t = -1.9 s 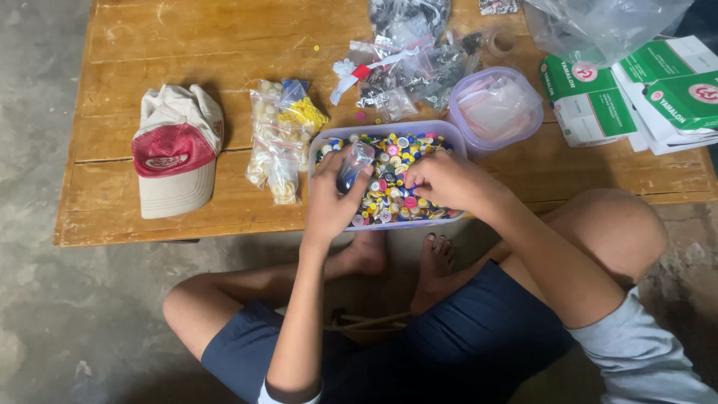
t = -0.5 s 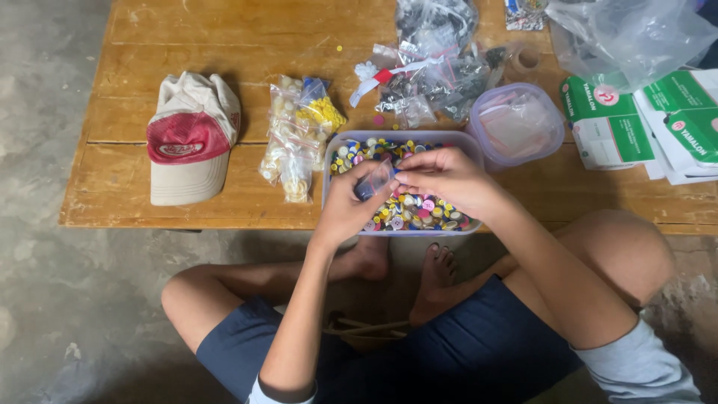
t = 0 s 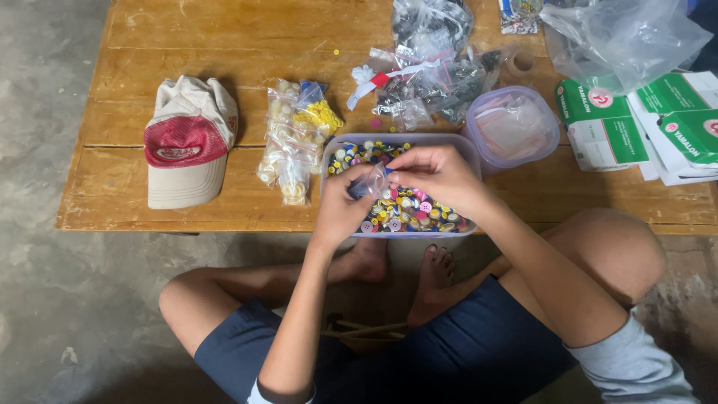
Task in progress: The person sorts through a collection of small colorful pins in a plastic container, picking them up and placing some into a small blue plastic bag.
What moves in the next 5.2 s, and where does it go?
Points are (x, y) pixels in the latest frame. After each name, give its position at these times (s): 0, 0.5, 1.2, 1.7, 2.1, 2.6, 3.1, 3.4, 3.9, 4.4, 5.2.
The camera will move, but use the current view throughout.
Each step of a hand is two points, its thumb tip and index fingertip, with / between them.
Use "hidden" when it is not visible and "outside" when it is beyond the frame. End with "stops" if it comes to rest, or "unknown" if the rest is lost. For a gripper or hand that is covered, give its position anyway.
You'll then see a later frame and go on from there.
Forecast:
small clear zip bag of blue buttons: (369, 184) (370, 183) (364, 186) (364, 188) (363, 189) (372, 186) (374, 195) (368, 189) (333, 179) (339, 179) (345, 170)
pinch of blue buttons: (388, 172) (390, 174) (392, 176) (393, 178) (395, 179) (404, 168) (395, 184) hidden hidden hidden hidden
left hand: (382, 188)/(388, 173) (381, 188)/(384, 170) (380, 185)/(381, 176) (384, 187)/(382, 178) (382, 190)/(382, 180) (405, 197)/(392, 178) (398, 197)/(390, 184) (391, 184)/(385, 181) (332, 163)/(319, 150) (331, 169)/(328, 154) (335, 160)/(344, 151)
right hand: (393, 179)/(388, 168) (395, 182)/(392, 168) (398, 184)/(391, 171) (399, 186)/(390, 173) (395, 190)/(387, 179) (410, 177)/(401, 167) (391, 188)/(376, 182) (384, 181)/(367, 176) (371, 213)/(364, 211) (370, 197)/(363, 182) (431, 195)/(421, 181)

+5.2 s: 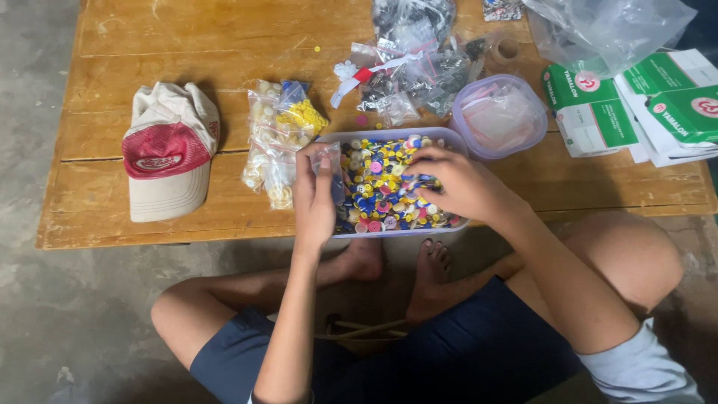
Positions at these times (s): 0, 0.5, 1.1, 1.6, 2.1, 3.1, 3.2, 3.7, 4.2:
small clear zip bag of blue buttons: (330, 169) (332, 167) (338, 165) (345, 166) stops
left hand: (319, 160)/(327, 150) (306, 160)/(328, 143) (332, 160)/(333, 144) (333, 159)/(342, 146) (329, 159)/(343, 149) (333, 155)/(349, 147) (340, 156)/(351, 148) (339, 158)/(351, 151) (352, 158)/(353, 146)
right hand: (420, 190)/(408, 176) (390, 189)/(405, 189) (392, 175)/(384, 170) (388, 187)/(384, 185) (386, 172)/(380, 170) (388, 179)/(382, 176) (386, 178)/(382, 176) (385, 184)/(372, 169) (379, 171)/(371, 166)

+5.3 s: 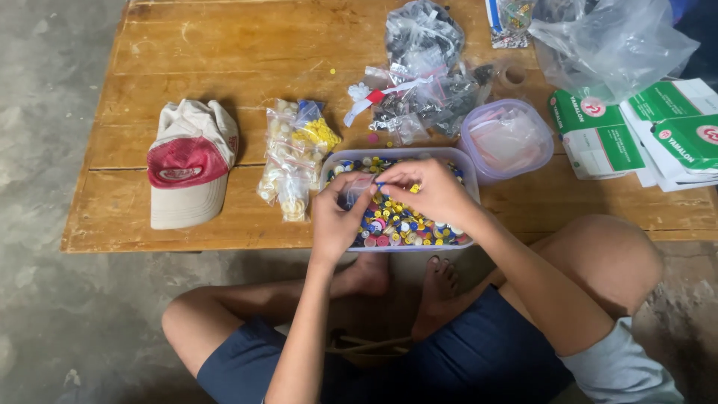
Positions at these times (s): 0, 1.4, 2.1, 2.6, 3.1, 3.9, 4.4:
small clear zip bag of blue buttons: (356, 193) (360, 186) (364, 191) (382, 228) (386, 237) (360, 196) (386, 198)
pinch of blue buttons: (379, 184) (384, 164) (391, 170) (409, 218) hidden hidden hidden
left hand: (376, 185)/(371, 175) (361, 177)/(377, 171) (379, 188)/(379, 177) (406, 227)/(402, 205) (412, 238)/(403, 211) (348, 175)/(358, 170) (400, 207)/(387, 175)
right hand: (383, 189)/(373, 182) (391, 167)/(384, 158) (398, 168)/(388, 164) (416, 221)/(409, 214) (415, 233)/(398, 226) (415, 202)/(422, 180) (410, 194)/(416, 195)

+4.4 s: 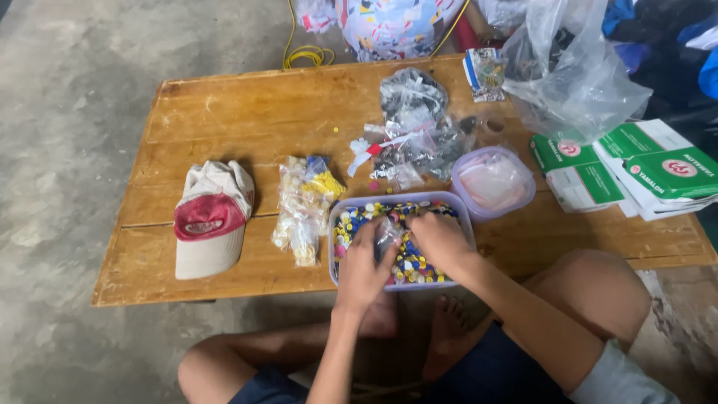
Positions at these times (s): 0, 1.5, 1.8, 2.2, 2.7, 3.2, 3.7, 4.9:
small clear zip bag of blue buttons: (386, 238) (370, 224) (361, 220) (359, 229) (355, 227) (364, 223) (379, 222) (354, 221)
left hand: (399, 245)/(386, 218) (359, 206)/(373, 207) (347, 194)/(364, 201) (368, 212)/(370, 215) (355, 216)/(364, 220) (381, 207)/(373, 203) (401, 233)/(381, 205) (360, 198)/(363, 208)
right hand: (409, 233)/(415, 234) (405, 213)/(397, 209) (420, 214)/(411, 213) (430, 223)/(427, 220) (409, 215)/(407, 212) (412, 216)/(409, 219) (403, 201)/(400, 195) (411, 222)/(407, 218)

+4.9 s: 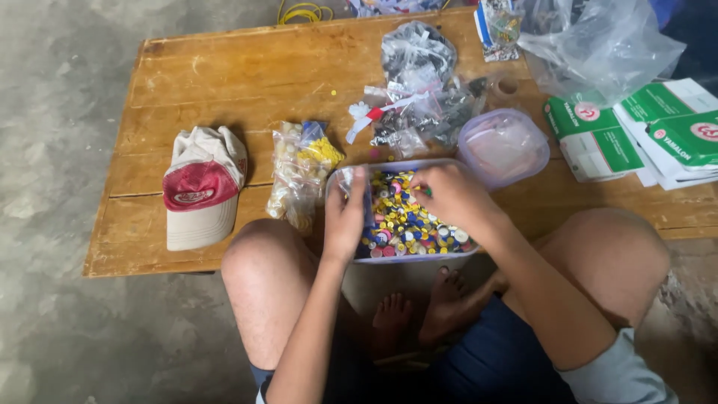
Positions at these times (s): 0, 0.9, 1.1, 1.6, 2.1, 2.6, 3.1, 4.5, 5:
left hand: (361, 165)/(364, 177) (377, 178)/(350, 168) (371, 176)/(356, 169) (348, 171)/(353, 169) (351, 180)/(357, 178) (367, 174)/(372, 176) (361, 172)/(370, 176) (373, 172)/(372, 170) (361, 178)/(367, 167)

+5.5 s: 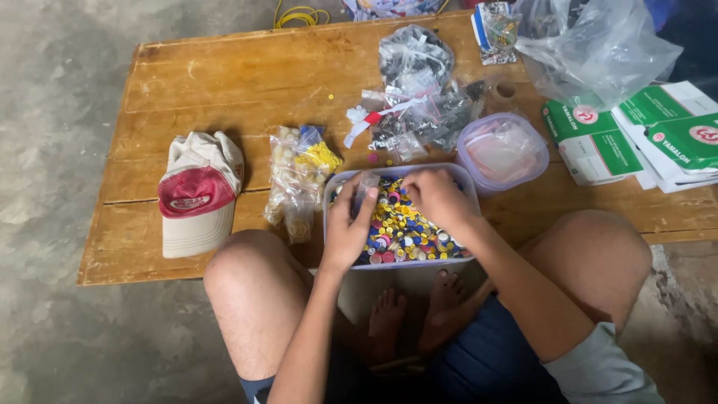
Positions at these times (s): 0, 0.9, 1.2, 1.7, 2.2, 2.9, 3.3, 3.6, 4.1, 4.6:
small clear zip bag of blue buttons: (365, 192) (381, 202) (378, 205) (352, 194) (363, 196) (380, 197) (382, 198) (386, 200) stops
pinch of blue buttons: hidden hidden hidden hidden hidden (417, 175) (415, 182) (415, 180) (412, 175) (400, 180)
left hand: (370, 187)/(366, 173) (406, 211)/(388, 176) (402, 208)/(384, 175) (355, 178)/(352, 174) (365, 183)/(357, 176) (398, 197)/(383, 182) (396, 200)/(385, 186) (398, 204)/(386, 188) (401, 204)/(390, 188) (406, 202)/(396, 185)
right hand: (409, 187)/(404, 190) (401, 190)/(391, 187) (391, 186)/(379, 185) (418, 198)/(410, 193) (413, 202)/(414, 203) (419, 182)/(414, 171) (420, 187)/(416, 176) (421, 183)/(413, 175) (419, 179)/(411, 170) (406, 186)/(396, 178)

